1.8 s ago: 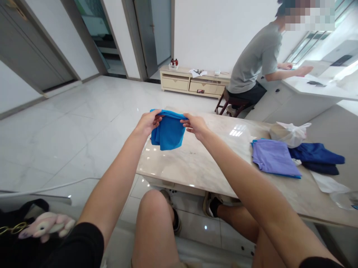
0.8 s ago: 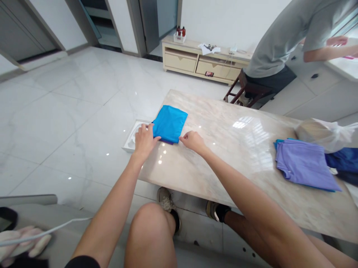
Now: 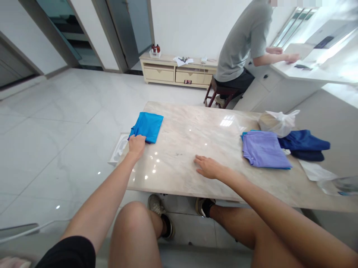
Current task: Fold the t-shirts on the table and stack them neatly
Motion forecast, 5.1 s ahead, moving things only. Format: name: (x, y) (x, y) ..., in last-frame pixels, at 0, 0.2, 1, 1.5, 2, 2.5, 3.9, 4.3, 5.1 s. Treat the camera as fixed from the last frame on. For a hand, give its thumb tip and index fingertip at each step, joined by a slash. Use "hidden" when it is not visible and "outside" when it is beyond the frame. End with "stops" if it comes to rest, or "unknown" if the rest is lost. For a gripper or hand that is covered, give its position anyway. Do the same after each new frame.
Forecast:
lavender printed t-shirt: (265, 149) (265, 149) (265, 149) (264, 147) (266, 144) (200, 144) (198, 166) (203, 145) (201, 161)
left hand: (143, 140)/(148, 143) (147, 146)/(150, 143) (204, 155)/(203, 156) (210, 159)/(207, 159) (201, 156)/(201, 156) (188, 146)/(185, 136) (187, 157)/(184, 160) (167, 129)/(164, 133) (172, 139)/(168, 136)
right hand: (197, 171)/(194, 164) (202, 177)/(198, 169) (229, 163)/(226, 160) (250, 163)/(249, 157) (259, 146)/(270, 139) (237, 131)/(230, 124) (216, 156)/(206, 151) (258, 139)/(252, 124) unknown

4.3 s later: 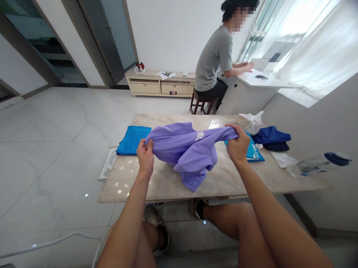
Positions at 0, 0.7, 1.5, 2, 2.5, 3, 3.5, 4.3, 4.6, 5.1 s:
lavender printed t-shirt: (187, 149) (188, 164) (184, 168) (176, 159) (177, 171) (182, 164) (190, 167) (190, 192) (189, 174) (184, 173)
left hand: (153, 138)/(152, 142) (159, 146)/(156, 144) (176, 155)/(176, 153) (151, 145)/(149, 146) unknown

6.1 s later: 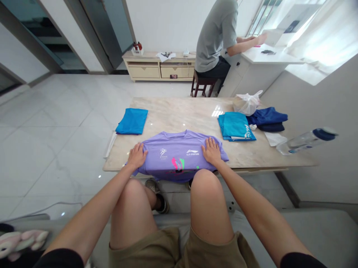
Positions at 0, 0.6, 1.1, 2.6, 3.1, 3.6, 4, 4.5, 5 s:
lavender printed t-shirt: (177, 155) (176, 153) (172, 150) (176, 141) (178, 136) (177, 136) (177, 140) (177, 137) (178, 124)
left hand: (147, 151)/(143, 144) (140, 155)/(136, 155) (134, 129)/(134, 128) (168, 133)/(166, 126) (168, 131)/(167, 126) (153, 165)/(151, 163) (152, 170)/(151, 169) (164, 143)/(163, 135) (167, 122)/(166, 116)
right hand: (203, 146)/(207, 139) (200, 137)/(203, 133) (200, 122)/(200, 122) (188, 134)/(191, 127) (189, 133)/(189, 126) (207, 160)/(206, 162) (209, 162)/(208, 164) (191, 142)/(192, 134) (189, 123)/(191, 117)

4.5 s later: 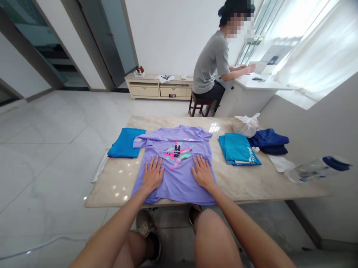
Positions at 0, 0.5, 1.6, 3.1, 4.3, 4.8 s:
lavender printed t-shirt: (176, 160) (178, 145) (178, 161) (180, 166) (178, 173) (177, 174)
left hand: (162, 168)/(161, 158) (166, 143)/(165, 136) (163, 177)/(159, 166) (168, 146)/(165, 139) (178, 168)/(174, 157) (177, 170)/(174, 160)
right hand: (192, 167)/(193, 157) (190, 143)/(191, 137) (198, 176)/(198, 164) (192, 146)/(193, 139) (222, 157)/(223, 156) (226, 165)/(229, 169)

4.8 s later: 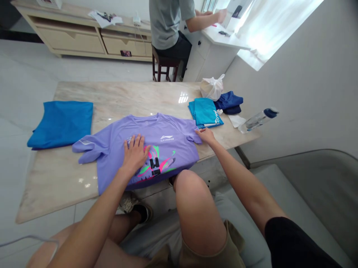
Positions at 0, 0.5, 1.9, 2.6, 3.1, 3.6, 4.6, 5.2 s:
lavender printed t-shirt: (149, 150) (150, 152) (149, 149) (150, 149) (155, 142) (156, 140) (150, 141) (151, 140)
left hand: (148, 146)/(143, 137) (145, 151)/(138, 141) (145, 149)/(140, 138) (143, 147)/(138, 136) (145, 128)/(141, 119) (142, 141)/(139, 130) (109, 139)/(104, 134) (104, 134)/(98, 131)
right hand: (197, 131)/(199, 134) (192, 130)/(195, 128) (166, 137)/(167, 138) (166, 138)/(166, 129) (166, 121)/(167, 113) (167, 125)/(167, 117) (153, 143)/(155, 142) (149, 143)/(151, 141)

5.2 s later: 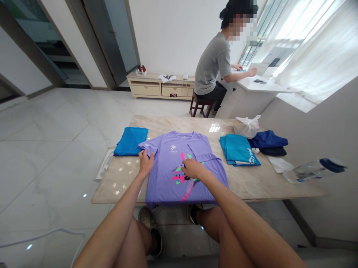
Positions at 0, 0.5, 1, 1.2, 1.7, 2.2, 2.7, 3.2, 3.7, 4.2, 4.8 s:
left hand: (152, 153)/(149, 150) (167, 156)/(174, 150) (164, 167)/(166, 156) (158, 163)/(158, 153) (157, 161)/(161, 160) (172, 159)/(176, 155) (179, 151)/(179, 151) (169, 144)/(169, 139) (176, 153)/(174, 146) (180, 166)/(179, 155) (175, 176)/(176, 165)
right hand: (182, 167)/(183, 166) (185, 168)/(186, 167) (195, 157)/(193, 156) (187, 147)/(189, 146) (186, 141)/(186, 140) (210, 152)/(208, 152) (218, 163)/(214, 162) (217, 163)/(214, 163) (217, 164)/(214, 164) (213, 163)/(210, 161) (196, 169)/(195, 161)

